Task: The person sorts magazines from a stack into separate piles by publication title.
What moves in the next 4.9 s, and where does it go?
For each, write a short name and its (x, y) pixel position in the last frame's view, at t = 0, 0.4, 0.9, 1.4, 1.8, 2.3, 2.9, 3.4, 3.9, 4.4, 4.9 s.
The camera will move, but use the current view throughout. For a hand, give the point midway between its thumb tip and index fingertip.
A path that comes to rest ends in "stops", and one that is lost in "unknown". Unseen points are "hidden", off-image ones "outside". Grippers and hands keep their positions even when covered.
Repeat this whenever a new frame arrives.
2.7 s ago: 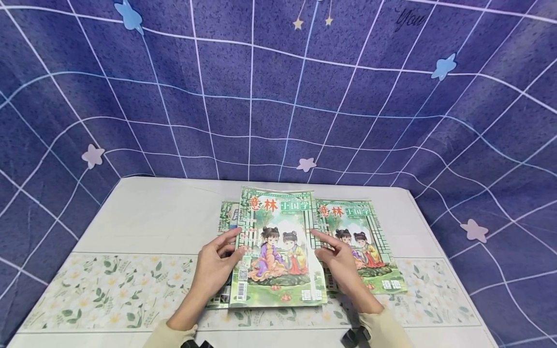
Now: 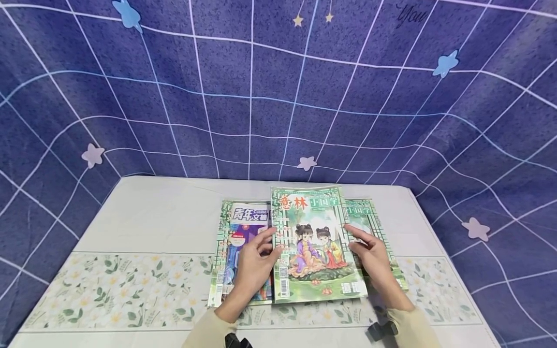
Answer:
green magazine with two illustrated children: (313, 243) (319, 244) (325, 245) (331, 245) (338, 245) (343, 246) (348, 250) (354, 252) (360, 250) stops
left hand: (274, 238) (279, 239) (286, 240) (292, 241) (299, 242) (305, 241) (309, 245) (316, 247) (322, 247) (325, 250) (326, 248)
right hand: (341, 234) (346, 235) (353, 235) (358, 236) (365, 236) (370, 237) (374, 241) (380, 245) (386, 244) (386, 243) (385, 239)

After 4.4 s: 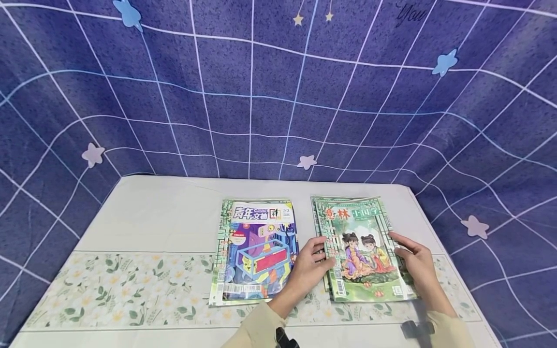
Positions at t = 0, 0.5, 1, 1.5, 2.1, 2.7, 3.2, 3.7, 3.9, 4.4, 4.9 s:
left hand: (325, 248) (327, 246) (330, 248) (331, 251) (331, 253) (328, 250) (324, 246) (317, 244) (313, 244) (303, 244) (287, 245)
right hand: (386, 241) (385, 237) (385, 235) (386, 234) (386, 234) (391, 232) (386, 231) (375, 231) (372, 232) (358, 235) (348, 238)

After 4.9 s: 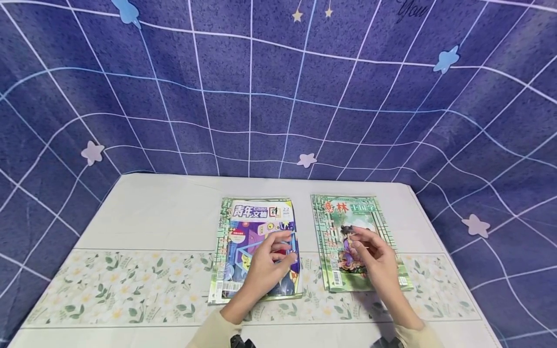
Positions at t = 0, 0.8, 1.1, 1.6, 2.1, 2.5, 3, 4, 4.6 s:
left hand: (287, 244) (271, 245) (264, 245) (252, 244) (241, 241) (233, 240) (225, 239) (221, 241) (222, 242)
right hand: (348, 236) (334, 240) (326, 240) (317, 243) (313, 244) (310, 245) (306, 245) (295, 247) (292, 250)

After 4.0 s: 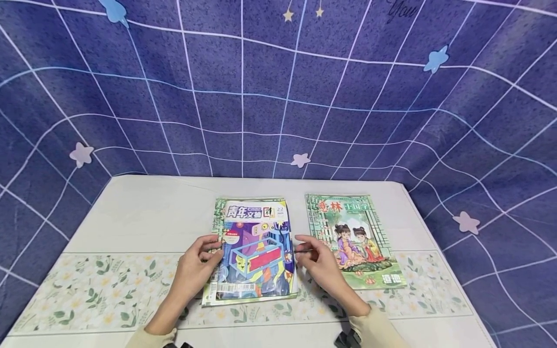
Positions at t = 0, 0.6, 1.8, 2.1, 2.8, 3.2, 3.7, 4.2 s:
left hand: (214, 243) (215, 244) (222, 245) (223, 247) (226, 251) (228, 253) (226, 254) (221, 254)

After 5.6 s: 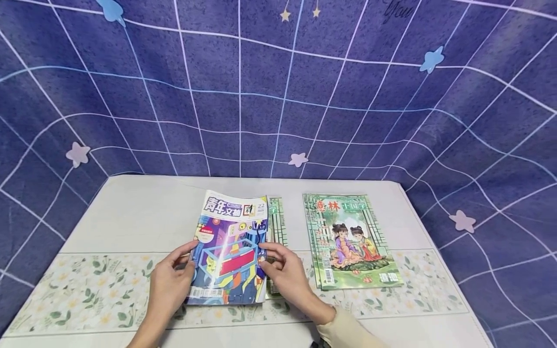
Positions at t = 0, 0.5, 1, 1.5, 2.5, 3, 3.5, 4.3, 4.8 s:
purple magazine with colorful cover: (231, 246) (218, 245) (209, 245) (200, 243) (184, 242) (172, 243) (167, 239) (166, 243) (163, 245)
left hand: (189, 252) (175, 251) (165, 249) (156, 248) (135, 249) (123, 250) (118, 247) (116, 250) (114, 252)
right hand: (253, 254) (240, 254) (231, 253) (222, 252) (205, 251) (192, 252) (189, 248) (186, 255) (186, 255)

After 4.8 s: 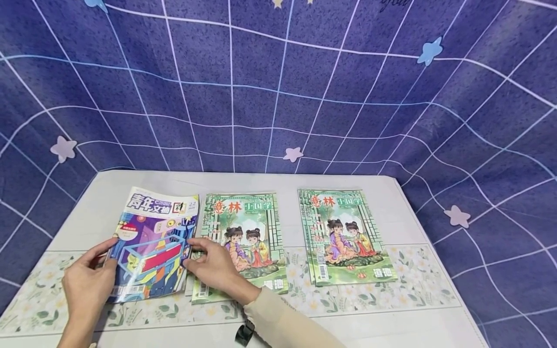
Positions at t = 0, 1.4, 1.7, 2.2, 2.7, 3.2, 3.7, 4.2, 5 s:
left hand: (103, 249) (111, 252) (111, 252) (111, 252) (111, 251) (117, 247) (130, 246) (150, 244) (167, 244)
right hand: (178, 252) (180, 254) (181, 253) (182, 252) (181, 251) (183, 249) (194, 248) (212, 247) (226, 249)

